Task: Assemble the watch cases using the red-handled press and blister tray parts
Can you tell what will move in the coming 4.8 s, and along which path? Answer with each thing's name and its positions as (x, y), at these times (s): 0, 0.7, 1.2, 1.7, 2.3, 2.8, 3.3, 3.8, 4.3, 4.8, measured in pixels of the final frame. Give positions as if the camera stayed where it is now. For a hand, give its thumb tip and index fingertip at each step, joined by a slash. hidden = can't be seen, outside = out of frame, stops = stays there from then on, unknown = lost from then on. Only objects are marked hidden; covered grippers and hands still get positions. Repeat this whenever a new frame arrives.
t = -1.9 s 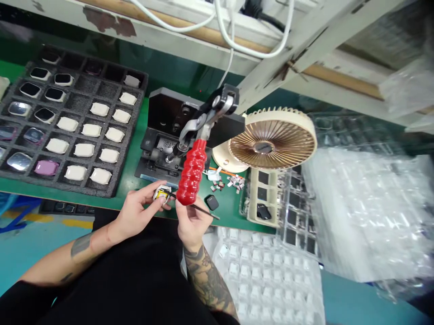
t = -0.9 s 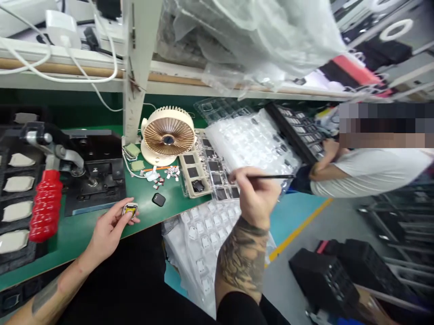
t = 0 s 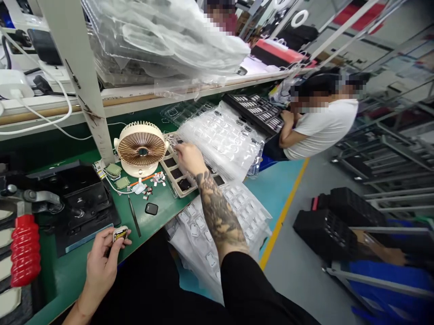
silver watch case with yellow battery: (121, 235) (121, 235) (122, 235) (126, 236) (120, 236) (114, 237) (115, 235) (101, 244) (89, 241) (90, 246)
white watch back cover: hidden hidden hidden hidden hidden hidden (194, 228) (156, 226) (88, 256) (89, 245)
left hand: (121, 238)/(117, 230) (122, 238)/(118, 230) (121, 239)/(118, 230) (127, 240)/(129, 238) (123, 239)/(121, 244) (119, 240)/(119, 236) (122, 240)/(120, 230) (101, 241)/(103, 227) (91, 246)/(88, 226) (88, 251)/(92, 230)
right hand: (179, 152)/(175, 152) (175, 146)/(174, 148) (177, 148)/(176, 149) (164, 175)/(163, 172) (123, 242)/(116, 231) (135, 247)/(129, 232) (193, 232)/(194, 225) (161, 239)/(155, 229) (99, 262)/(81, 261) (100, 251)/(85, 244)

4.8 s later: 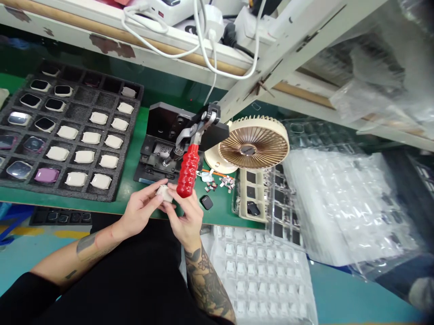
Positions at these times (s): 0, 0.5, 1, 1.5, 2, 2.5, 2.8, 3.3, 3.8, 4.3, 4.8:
red press handle: (189, 171) (189, 171) (191, 172) (298, 66) (298, 66) (298, 66) (270, 61) (173, 168) (181, 177) stops
silver watch case with yellow battery: (164, 194) (167, 198) (149, 189) (138, 194) (157, 171) hidden hidden hidden hidden hidden hidden
white watch back cover: (164, 193) (167, 197) (149, 188) (139, 193) (157, 171) hidden hidden hidden hidden hidden hidden
watch case with white back: hidden hidden hidden hidden (172, 188) (157, 193) (160, 199) (168, 200) (175, 200) stops
left hand: (163, 197)/(169, 183) (163, 202)/(171, 192) (151, 195)/(147, 184) (140, 202)/(139, 188) (153, 177)/(155, 168) (162, 197)/(163, 186) (164, 204)/(160, 199) (157, 206)/(156, 205) (175, 205)/(174, 194) stops
right hand: (166, 203)/(166, 192) (173, 200)/(167, 194) (177, 194)/(166, 165) (165, 185)/(161, 171) (176, 196)/(174, 180) (167, 204)/(161, 190) unknown

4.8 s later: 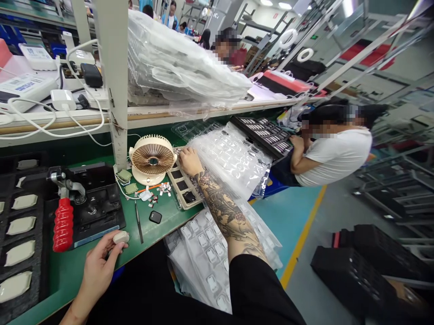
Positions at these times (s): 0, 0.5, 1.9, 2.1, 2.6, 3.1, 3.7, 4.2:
red press handle: (63, 225) (63, 225) (63, 225) (63, 225) (81, 210) (40, 137) (84, 128) (84, 128)
silver watch case with yellow battery: hidden hidden hidden hidden hidden hidden (95, 215) (119, 221)
watch case with white back: (121, 237) (117, 238) (100, 237) (95, 245) (87, 248) (75, 260) (73, 257) (95, 217)
left hand: (121, 242)/(120, 232) (117, 238)/(117, 232) (104, 235)/(110, 221) (92, 240)/(102, 229) (82, 246)/(98, 239) (71, 265)/(84, 249) (78, 266)/(68, 241) (96, 223)/(103, 218)
right hand: (180, 157)/(180, 157) (184, 160)/(180, 158) (126, 225)/(126, 232) (132, 222)/(134, 212) (104, 224)/(102, 200) (66, 221)/(53, 187) (101, 219)/(95, 215) (126, 227)/(115, 214)

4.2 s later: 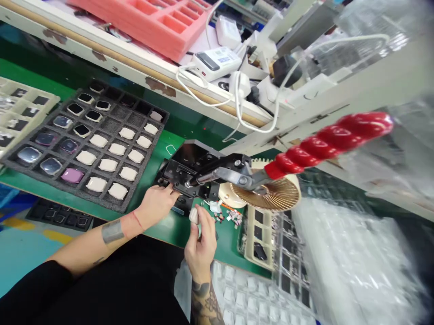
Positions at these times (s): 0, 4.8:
red press handle: (328, 144) (216, 195)
right hand: (195, 225)/(197, 208) (191, 223)/(188, 214)

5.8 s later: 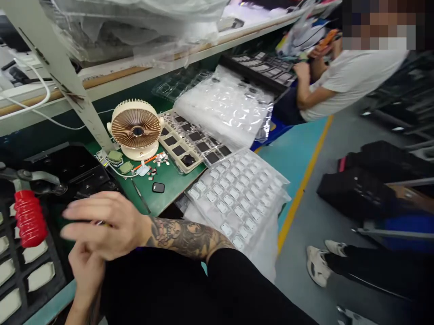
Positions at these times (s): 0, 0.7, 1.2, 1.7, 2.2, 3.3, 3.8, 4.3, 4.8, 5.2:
black tweezers: (140, 195) (140, 195) (130, 182) (151, 198) (150, 203) (222, 120) (139, 189) (134, 193) stops
purple watch case with yellow battery: hidden (123, 214) (119, 215) (119, 211) (128, 207) (134, 209) (125, 213) (126, 212) stops
right hand: (83, 234)/(62, 226) (158, 196)/(157, 187) (137, 199)/(132, 188) (146, 200)/(138, 196) (144, 207)/(135, 203) (212, 126)/(212, 132) (148, 198)/(137, 195) (175, 164)/(171, 160) (186, 135)/(182, 136) (179, 132)/(178, 135)

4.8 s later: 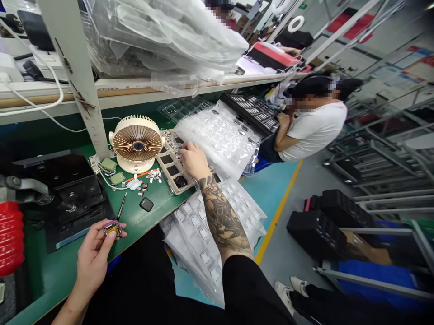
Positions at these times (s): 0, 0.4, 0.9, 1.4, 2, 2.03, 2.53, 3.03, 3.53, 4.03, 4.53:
purple watch case with yellow battery: (112, 228) (113, 228) (102, 226) (109, 229) (110, 232) (109, 231) (110, 231) (110, 233) (119, 229) (116, 228) (116, 231)
left hand: (115, 230)/(113, 222) (115, 231)/(114, 222) (103, 227)/(104, 220) (109, 231)/(112, 222) (111, 234)/(111, 223) (111, 234)/(111, 223) (113, 234)/(112, 222) (114, 236)/(111, 223) (124, 233)/(124, 225) (122, 227)/(122, 226) (117, 228)/(120, 232)
right hand: (183, 156)/(178, 155) (176, 151)/(174, 153) (176, 153)/(174, 153) (175, 158)/(171, 154) (204, 182)/(201, 179) (204, 183)/(202, 179) (216, 170)/(209, 171) (207, 169)/(205, 166) (178, 187)/(170, 185) (125, 221)/(118, 223) (117, 241)/(110, 225)

